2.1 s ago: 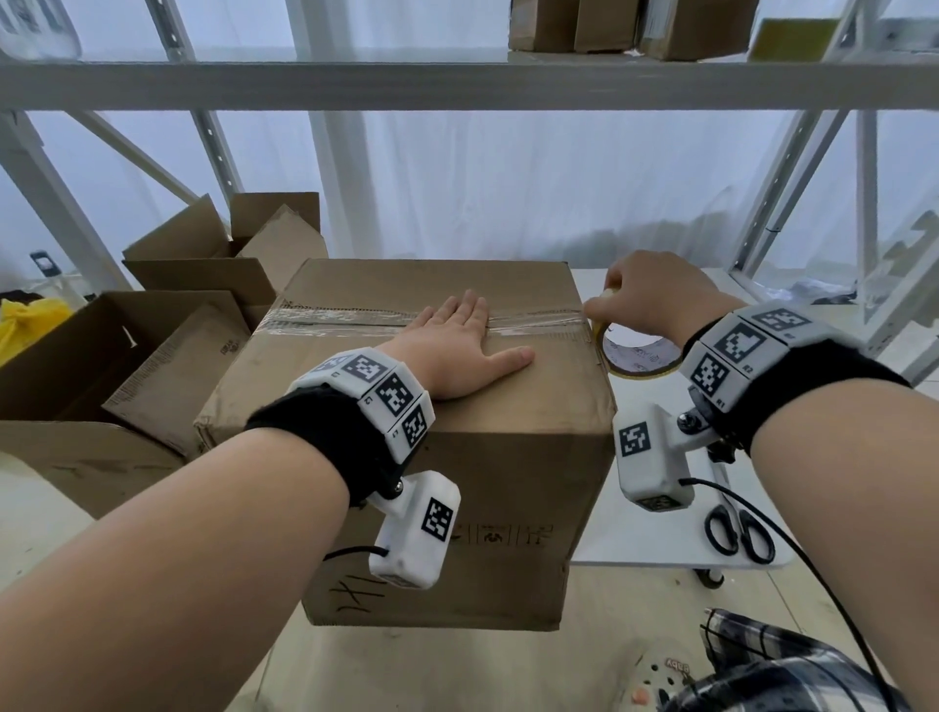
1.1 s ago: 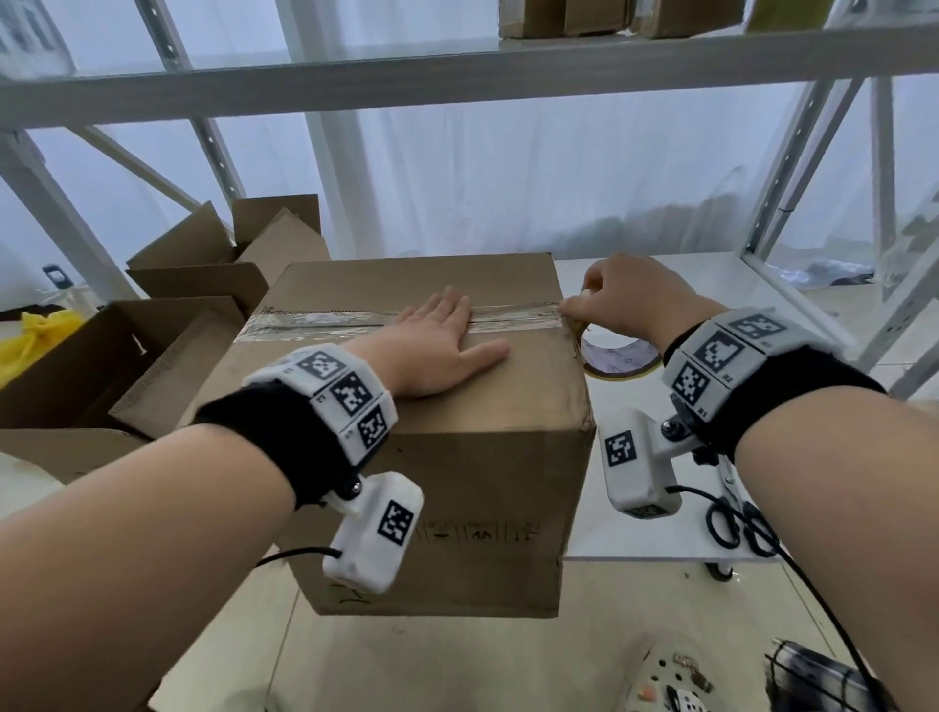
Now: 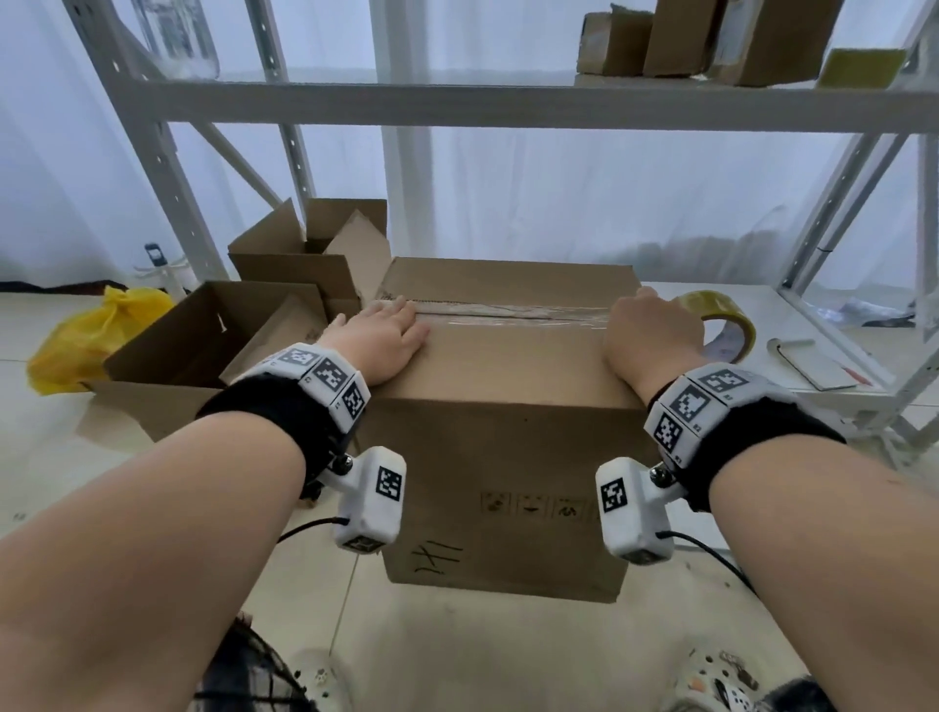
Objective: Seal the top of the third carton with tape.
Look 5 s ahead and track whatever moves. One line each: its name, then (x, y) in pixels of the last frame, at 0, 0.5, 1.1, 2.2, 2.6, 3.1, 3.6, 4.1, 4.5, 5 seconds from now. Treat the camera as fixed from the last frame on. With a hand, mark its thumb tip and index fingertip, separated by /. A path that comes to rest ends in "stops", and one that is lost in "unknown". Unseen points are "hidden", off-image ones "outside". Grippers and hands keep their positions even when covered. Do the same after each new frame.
cardboard carton marked 4551: (502, 411) (516, 425) (521, 362) (498, 344) (511, 330) (533, 328) (529, 326) stops
roll of yellowish packing tape: (716, 327) (716, 327) hidden (629, 348) (593, 339) (557, 374) (558, 379) (554, 406) stops
left hand: (425, 322)/(410, 301) (435, 365)/(352, 338) (502, 255)/(467, 211) (488, 304)/(417, 282) (478, 265)/(436, 253) (524, 292)/(524, 279) (542, 316)/(543, 300) (559, 329)/(556, 288) (554, 335)/(551, 292) (555, 355)/(543, 302)
right hand: (632, 315)/(625, 319) (644, 366)/(661, 336) (580, 368)/(629, 375) (583, 285)/(602, 274) (622, 258)/(632, 258) (619, 306)/(623, 320) (546, 336)/(553, 347) (543, 363)/(545, 379) (539, 377)/(546, 399) (548, 406)/(543, 414)

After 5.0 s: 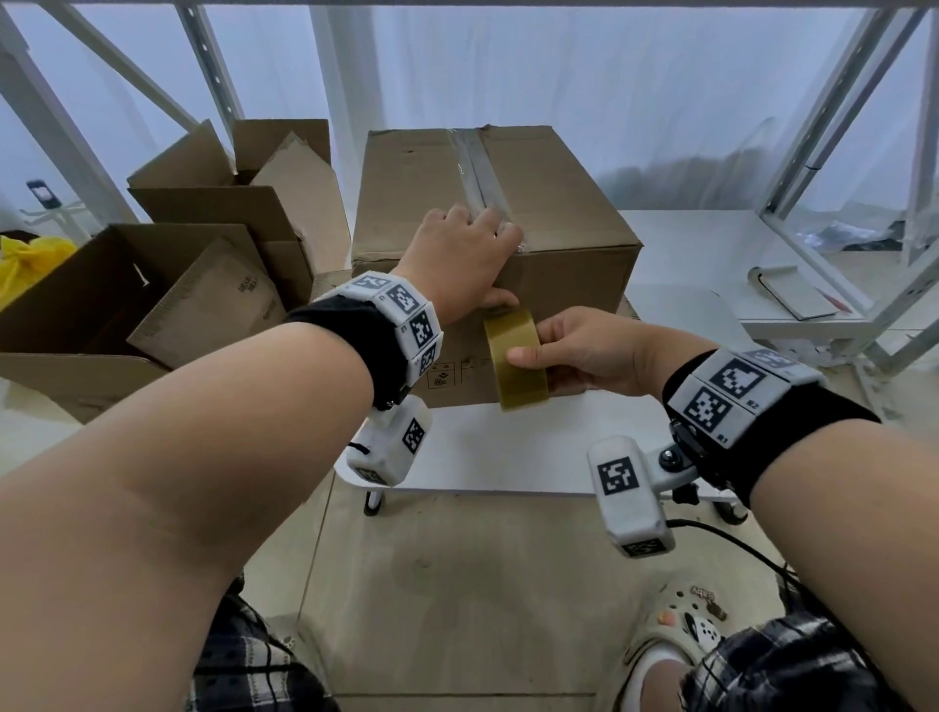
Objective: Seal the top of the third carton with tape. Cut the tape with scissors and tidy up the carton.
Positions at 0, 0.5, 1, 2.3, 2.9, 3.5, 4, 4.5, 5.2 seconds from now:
roll of yellowish packing tape: (515, 358) (513, 358) (512, 359) (512, 359) (512, 359) (481, 352) (486, 351) (486, 369) (484, 372)
black-handled scissors: hidden hidden hidden (720, 305) (637, 231) (589, 302) (597, 305) (594, 308) (547, 308)
left hand: (517, 296)/(502, 233) (516, 291)/(513, 219) (534, 232)/(510, 239) (647, 303)/(644, 298) (492, 299)/(422, 284) (479, 305)/(468, 289) (480, 295)/(476, 318) (478, 312)/(479, 318) (471, 309)/(474, 319)
right hand: (508, 358)/(504, 367) (510, 340)/(505, 357) (583, 297)/(584, 328) (653, 347)/(665, 311) (582, 269)/(633, 239) (576, 340)/(585, 317) (581, 330)/(587, 322) (579, 331)/(584, 328) (541, 333)/(540, 325)

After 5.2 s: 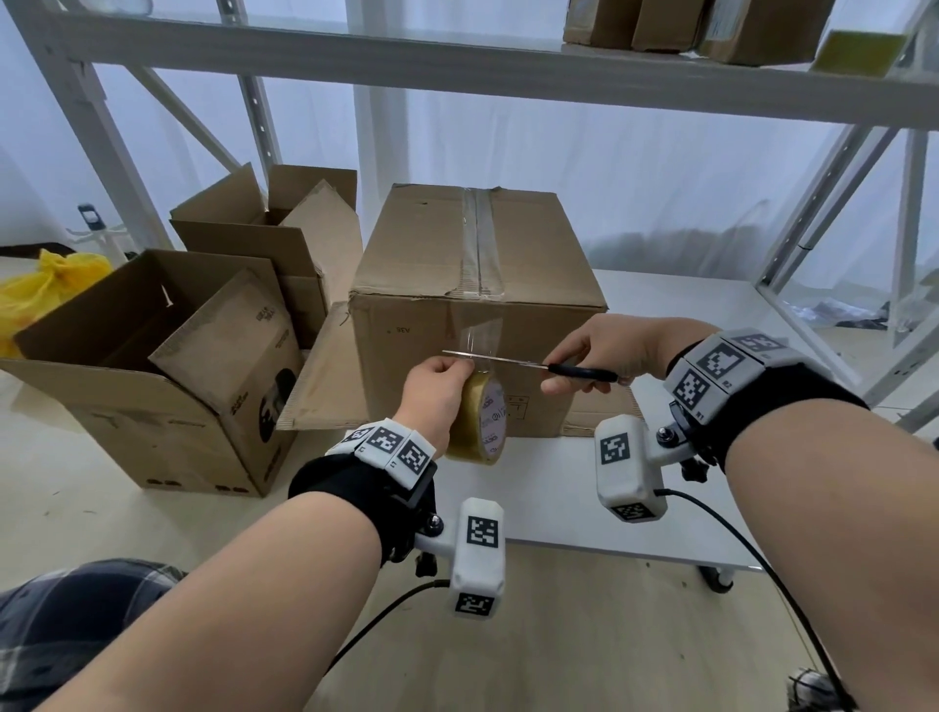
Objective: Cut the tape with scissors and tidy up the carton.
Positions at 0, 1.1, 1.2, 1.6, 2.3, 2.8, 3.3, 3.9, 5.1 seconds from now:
cardboard carton marked 4551: (472, 305) (472, 305) (472, 305) (472, 305) (472, 305) (474, 304) (470, 301) (466, 308) (452, 409)
roll of yellowish packing tape: (478, 417) (655, 460) (690, 441) (700, 404) hidden hidden hidden hidden hidden
black-handled scissors: (537, 366) (771, 473) (770, 488) (759, 482) hidden hidden hidden hidden (778, 572)
left hand: (471, 357)/(473, 366) (672, 447)/(692, 395) (693, 436)/(731, 389) (694, 422)/(753, 404) (610, 340)/(626, 324) (427, 288)/(423, 271) (422, 287)/(416, 271) (382, 288)/(353, 279) (341, 227)/(277, 263)
right hand: (533, 385)/(533, 377) (754, 496)/(795, 505) (753, 510)/(794, 515) (751, 512)/(779, 510) (633, 366)/(641, 377) (444, 285)/(450, 266) (448, 310)/(462, 273) (510, 292)/(584, 274) (559, 253)/(610, 281)

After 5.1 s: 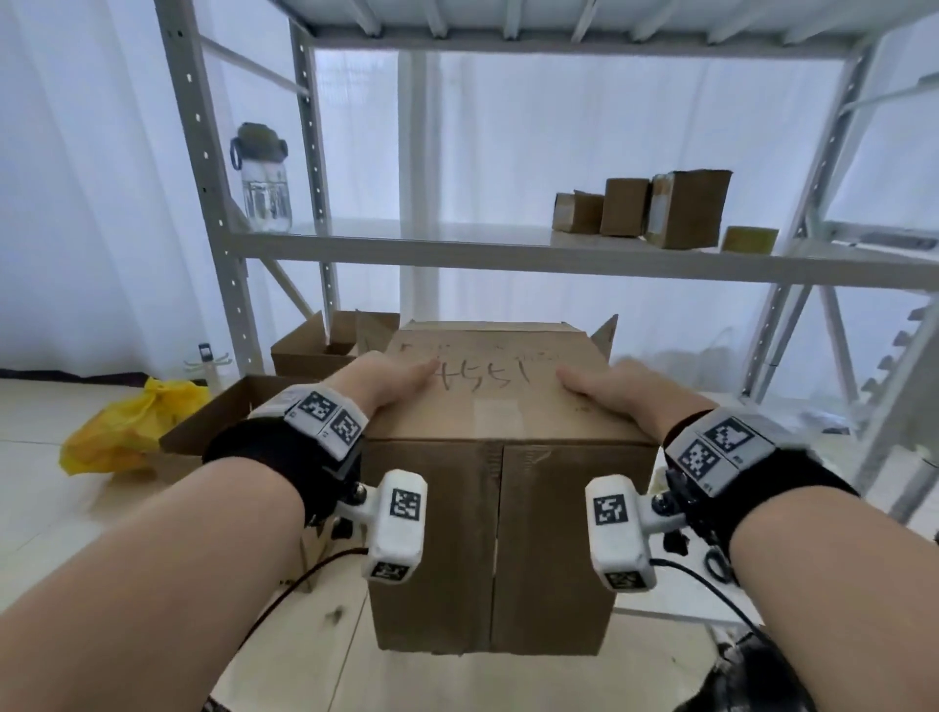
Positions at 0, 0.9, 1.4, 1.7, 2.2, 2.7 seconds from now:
cardboard carton marked 4551: (496, 470) (468, 449) (466, 412) (460, 390) (464, 369) (452, 339)
left hand: (436, 355)/(388, 377) (366, 338)/(356, 342) (368, 319)/(356, 312) (390, 327)/(365, 308) (400, 322)/(381, 311) (414, 322)/(387, 312)
right hand: (558, 366)/(592, 383) (555, 364)/(569, 357) (557, 336)/(553, 345) (537, 323)/(532, 334) (530, 330)/(529, 336) (507, 330)/(503, 333)

